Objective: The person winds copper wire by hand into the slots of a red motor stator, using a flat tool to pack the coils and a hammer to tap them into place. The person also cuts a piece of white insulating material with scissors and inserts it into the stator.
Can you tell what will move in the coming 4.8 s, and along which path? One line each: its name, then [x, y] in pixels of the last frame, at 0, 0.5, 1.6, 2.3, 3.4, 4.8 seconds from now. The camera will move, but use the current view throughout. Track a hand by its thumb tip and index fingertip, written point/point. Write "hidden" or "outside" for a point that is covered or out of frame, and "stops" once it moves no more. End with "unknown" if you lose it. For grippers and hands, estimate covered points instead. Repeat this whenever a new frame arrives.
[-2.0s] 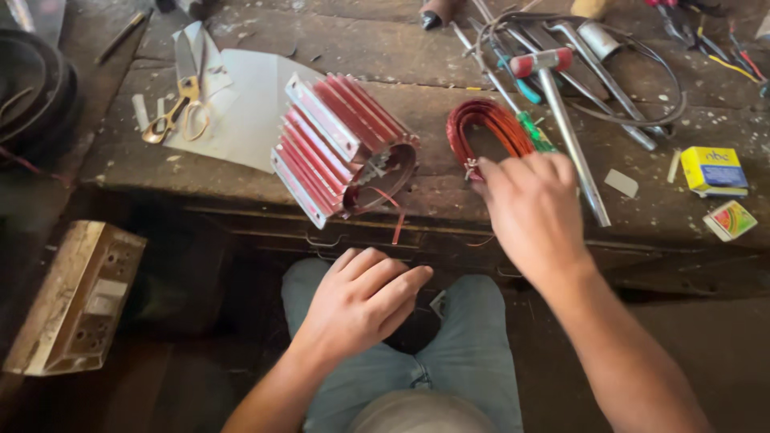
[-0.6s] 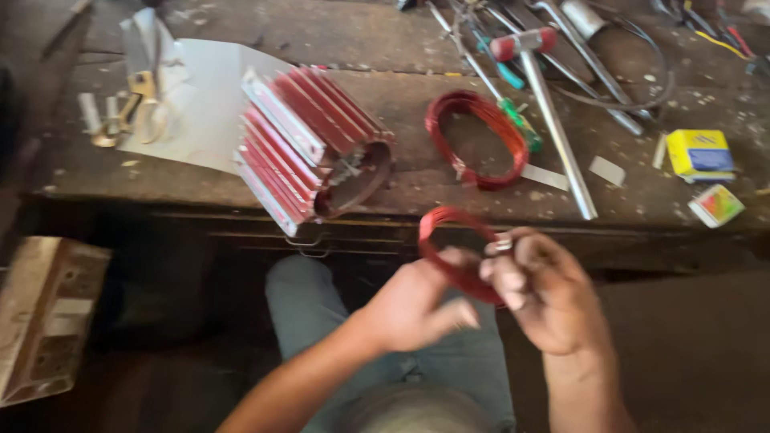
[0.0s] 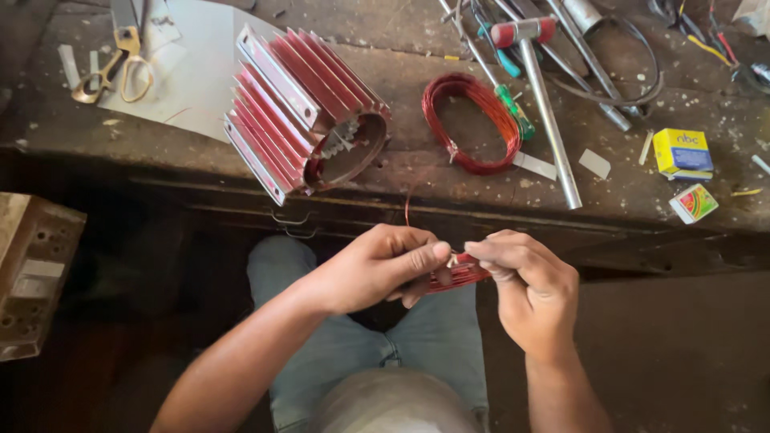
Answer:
red copper wire coil: [451, 272] [439, 266] [386, 270] [398, 255] [403, 258] [372, 207]
left hand: [443, 247]/[442, 277] [415, 240]/[415, 272] [374, 252]/[391, 238] [376, 254]/[378, 235] [372, 245]/[394, 249] [372, 216]/[390, 199]
right hand: [481, 253]/[476, 244] [478, 263]/[495, 256] [392, 330]/[420, 287] [386, 286]/[405, 213] [400, 292]/[414, 240] [373, 239]/[375, 216]

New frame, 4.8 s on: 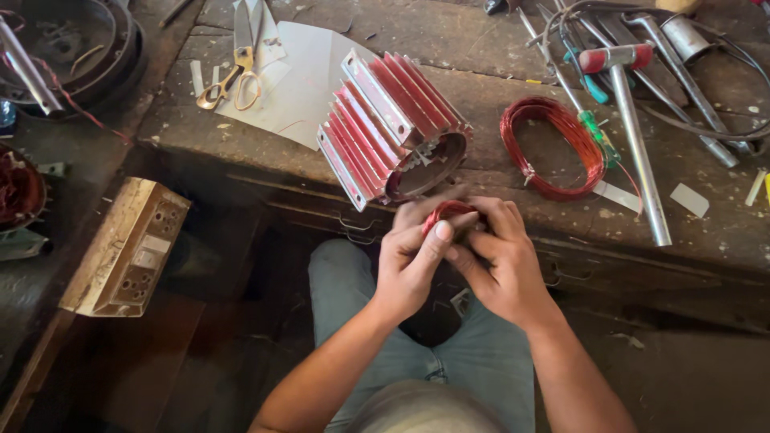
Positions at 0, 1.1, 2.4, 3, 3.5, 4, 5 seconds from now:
red finned motor stator: [393, 127] [393, 127] [394, 145] [387, 142] [386, 145] [389, 133] [391, 129]
red copper wire coil: [451, 221] [445, 168] hidden [452, 157] [444, 154] [455, 163] [444, 149]
left hand: [452, 230]/[470, 216] [285, 78]/[291, 81] [376, 141]/[405, 123] [360, 125]/[400, 104] [380, 114]/[406, 97] [408, 119]/[447, 61] [389, 105]/[423, 52]
right hand: [447, 252]/[451, 230] [429, 184]/[438, 178] [427, 181]/[439, 173] [432, 173]/[440, 153] [419, 171]/[433, 152] [435, 175]/[447, 163] [433, 174]/[435, 156]

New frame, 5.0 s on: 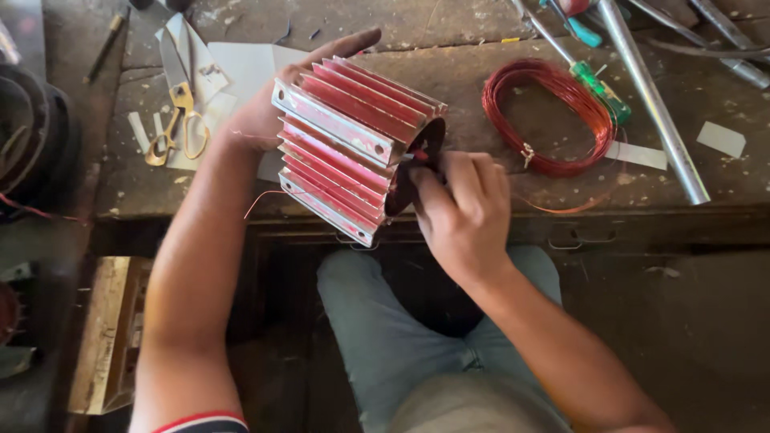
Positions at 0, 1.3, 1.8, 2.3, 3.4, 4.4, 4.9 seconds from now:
left hand: [349, 124]/[373, 49] [324, 119]/[335, 101] [321, 123]/[333, 93] [329, 124]/[332, 79] [333, 132]/[343, 82] [325, 130]/[339, 100] [325, 125]/[321, 80]
right hand: [418, 188]/[415, 171] [437, 209]/[421, 175] [438, 197]/[429, 175] [430, 185]/[416, 157] [435, 192]/[416, 164] [423, 185]/[412, 168] [437, 203]/[423, 166]

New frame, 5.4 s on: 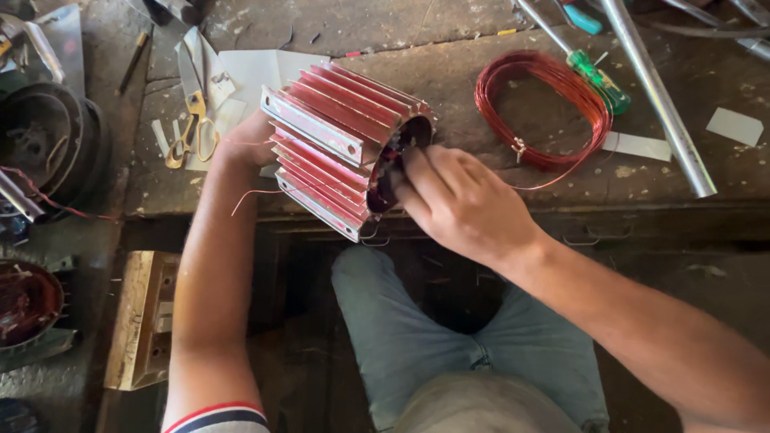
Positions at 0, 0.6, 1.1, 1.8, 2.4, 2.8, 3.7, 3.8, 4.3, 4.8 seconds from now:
brass-handled scissors: [194, 111] [194, 111] [194, 111] [247, 202] [317, 318] [355, 290] [333, 267] [330, 269] [263, 222] [247, 174]
small white insulation piece: [229, 117] [229, 117] [229, 117] [229, 117] [229, 117] [218, 158] [265, 209] [258, 220] [189, 175] [337, 319]
white insulation offcut strip: hidden hidden hidden hidden hidden hidden hidden [295, 197] [259, 166] [223, 134]
left hand: [315, 122]/[328, 102] [121, 117]/[109, 95] [182, 184]/[173, 159] [184, 172]/[189, 153] [239, 162]/[223, 121] [197, 191]/[152, 154] [227, 234]/[234, 234] [222, 241]/[231, 241] [168, 172]/[152, 172] [316, 335]/[305, 319]
right hand: [416, 190]/[399, 165] [375, 282]/[353, 267] [207, 215]/[179, 175] [246, 262]/[220, 250] [328, 366]/[339, 364] [342, 349]/[358, 336] [326, 321]/[339, 319] [325, 325]/[338, 322] [247, 254]/[251, 270] [333, 332]/[320, 315]

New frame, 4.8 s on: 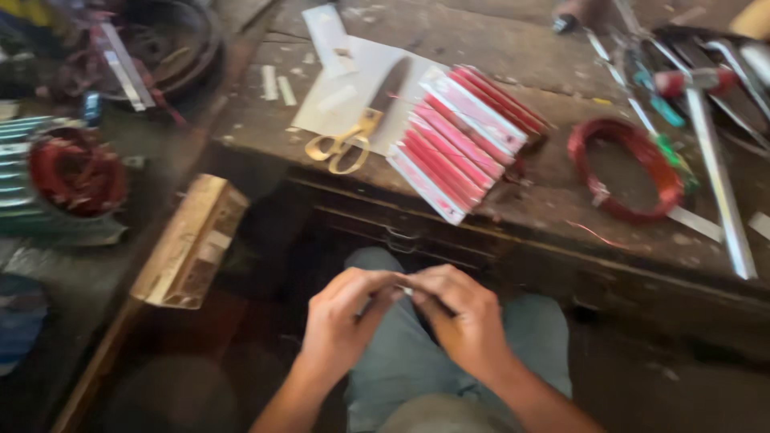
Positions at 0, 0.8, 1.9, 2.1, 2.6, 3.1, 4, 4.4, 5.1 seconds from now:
red finned motor stator: [467, 142] [467, 142] [461, 148] [459, 145] [452, 148] [449, 146] [520, 113] [561, 149] [510, 129]
red copper wire coil: hidden [531, 160] [531, 160] [531, 160] [531, 160] [524, 160] [558, 159] stops
small white insulation piece: [407, 290] [531, 307] hidden hidden [522, 167] hidden hidden hidden hidden
left hand: [397, 295]/[396, 275] [520, 295]/[525, 289] [432, 113]/[434, 106] [438, 110]/[448, 92] [432, 106]/[444, 96] [425, 110]/[438, 87] [441, 133]/[458, 109] [544, 111]/[593, 103] [463, 115]/[478, 85]
right hand: [414, 296]/[410, 276] [531, 317]/[543, 306] [515, 188]/[525, 181] [522, 190]/[519, 172] [536, 186]/[529, 165] [524, 186]/[521, 167] [601, 175]/[623, 161] [631, 163]/[645, 153] [585, 201]/[599, 182]

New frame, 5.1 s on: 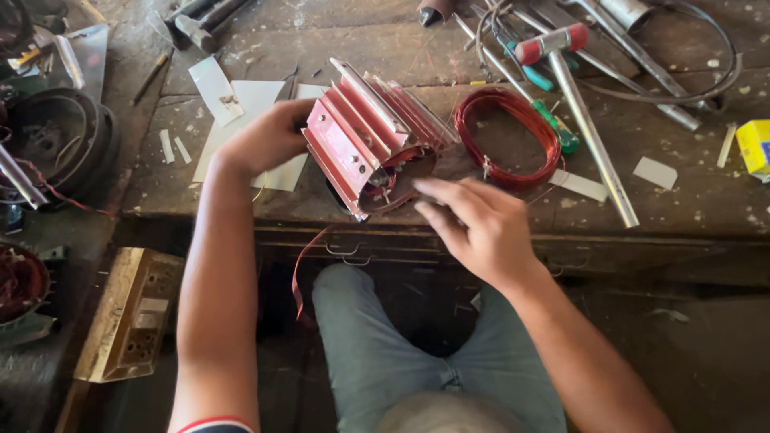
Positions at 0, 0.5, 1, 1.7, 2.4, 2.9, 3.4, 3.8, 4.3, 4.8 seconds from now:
left hand: [330, 138]/[338, 105] [346, 133]/[351, 100] [344, 144]/[347, 121] [351, 134]/[358, 104] [344, 141]/[354, 123] [348, 138]/[354, 129] [342, 140]/[352, 120] [345, 136]/[350, 126] [344, 137]/[350, 123] [342, 135]/[346, 107]
right hand: [423, 202]/[424, 183] [400, 193]/[388, 180] [402, 191]/[392, 183] [399, 198]/[401, 187] [404, 200]/[396, 184] [408, 199]/[399, 184] [407, 197]/[406, 184] [409, 195]/[404, 182] [403, 198]/[405, 184] [401, 200]/[402, 185]

